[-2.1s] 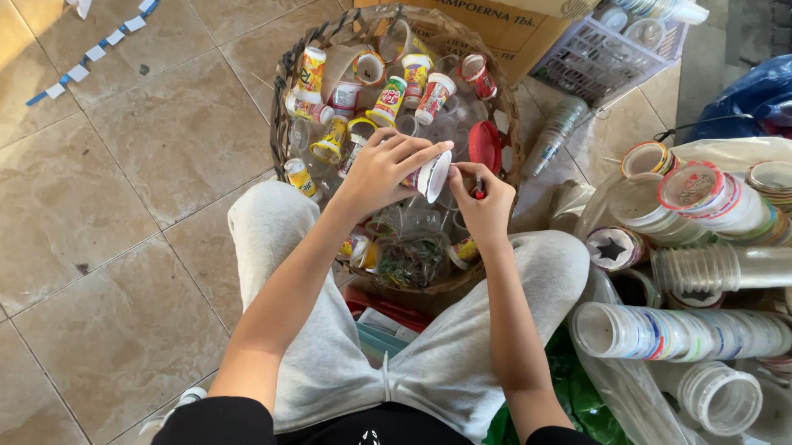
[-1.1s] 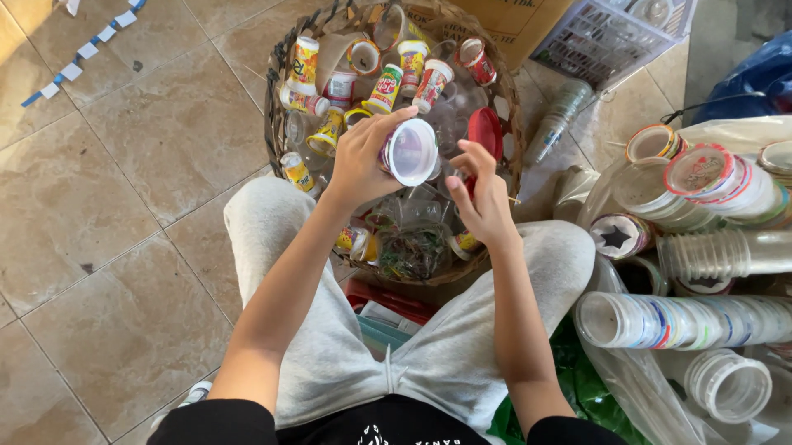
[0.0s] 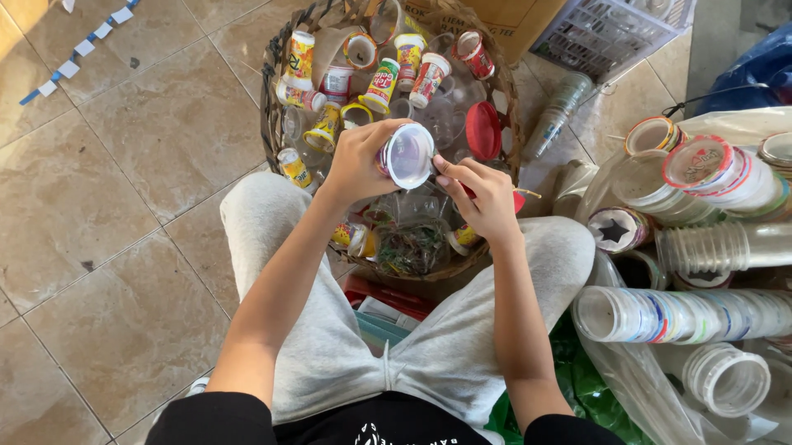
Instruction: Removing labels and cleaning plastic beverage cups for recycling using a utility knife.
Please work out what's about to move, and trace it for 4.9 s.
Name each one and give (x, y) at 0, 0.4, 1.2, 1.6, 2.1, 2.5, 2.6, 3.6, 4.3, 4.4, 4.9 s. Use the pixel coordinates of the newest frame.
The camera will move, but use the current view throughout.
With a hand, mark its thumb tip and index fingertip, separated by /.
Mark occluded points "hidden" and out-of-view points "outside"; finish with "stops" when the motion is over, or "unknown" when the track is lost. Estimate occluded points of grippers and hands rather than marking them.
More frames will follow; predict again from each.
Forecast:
purple-labeled white plastic cup: (403, 155) (420, 136) (414, 125) (402, 112) (367, 135) (366, 136) (365, 142) stops
red utility knife: (468, 188) (485, 177) (480, 183) (462, 191) (445, 196) (438, 198) (438, 201) (437, 200) (437, 197) (439, 199) (442, 202)
left hand: (414, 173)/(411, 124) (428, 169)/(407, 112) (425, 149)/(395, 94) (410, 134)/(383, 84) (382, 152)/(355, 95) (395, 135)/(366, 104) (391, 136)/(359, 107) (388, 135)/(359, 114) (384, 143)/(358, 117) (388, 146)/(362, 119) (389, 153)/(370, 110)
right hand: (438, 179)/(436, 158) (464, 164)/(468, 146) (452, 165)/(457, 147) (434, 179)/(435, 156) (426, 187)/(431, 148) (415, 190)/(424, 161) (415, 194)/(413, 177) (408, 184)/(411, 168) (408, 186)/(433, 150) (412, 189)/(434, 151) (419, 194)/(429, 164)

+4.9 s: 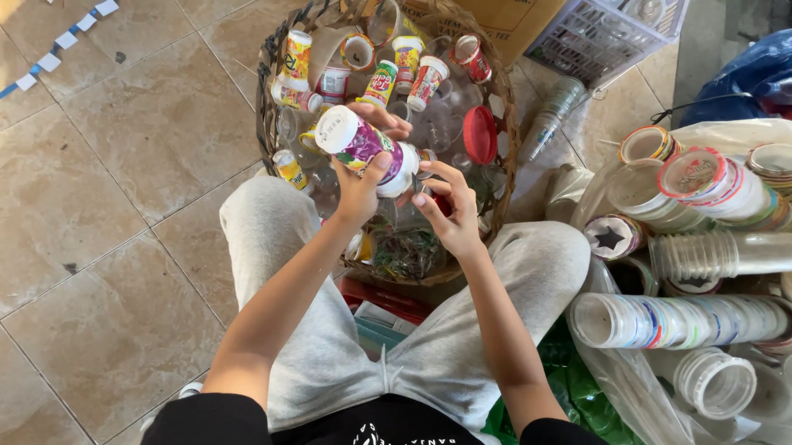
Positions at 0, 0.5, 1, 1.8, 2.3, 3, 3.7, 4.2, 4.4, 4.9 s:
purple-labeled white plastic cup: (366, 148) (363, 124) (357, 129) (358, 133) (352, 139) stops
red utility knife: (439, 203) (438, 192) (431, 197) (426, 201) stops
left hand: (389, 153)/(369, 110) (369, 126)/(357, 100) (382, 128)/(339, 100) (373, 131)/(334, 107) (376, 137)/(329, 112) (381, 133)/(330, 113) (381, 137)/(329, 112) (376, 135)/(328, 116) (370, 128)/(321, 111) (373, 130)/(320, 111)
right hand: (416, 195)/(427, 164) (415, 184)/(435, 167) (407, 190)/(419, 175) (400, 192)/(408, 181) (401, 194)/(410, 183) (398, 193)/(403, 186) (397, 197)/(403, 189) (400, 191)/(404, 183) stops

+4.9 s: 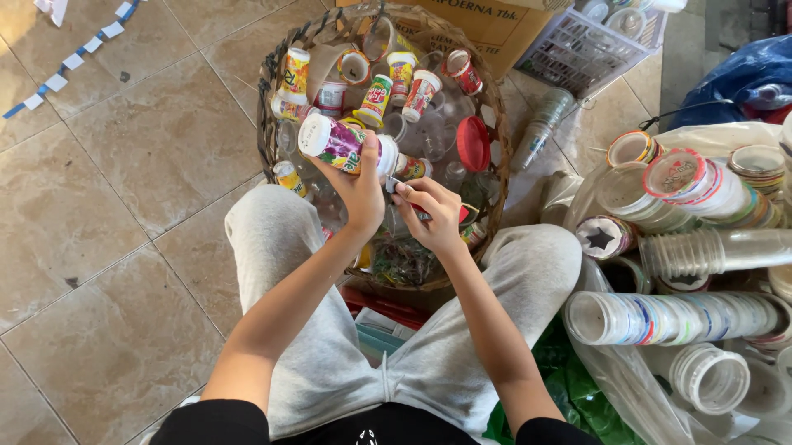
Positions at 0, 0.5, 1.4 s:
left hand: (367, 140)/(316, 124) (370, 144)/(321, 127) (386, 146)/(351, 132)
right hand: (395, 195)/(399, 186) (399, 192)/(404, 183) (408, 189)/(417, 188)

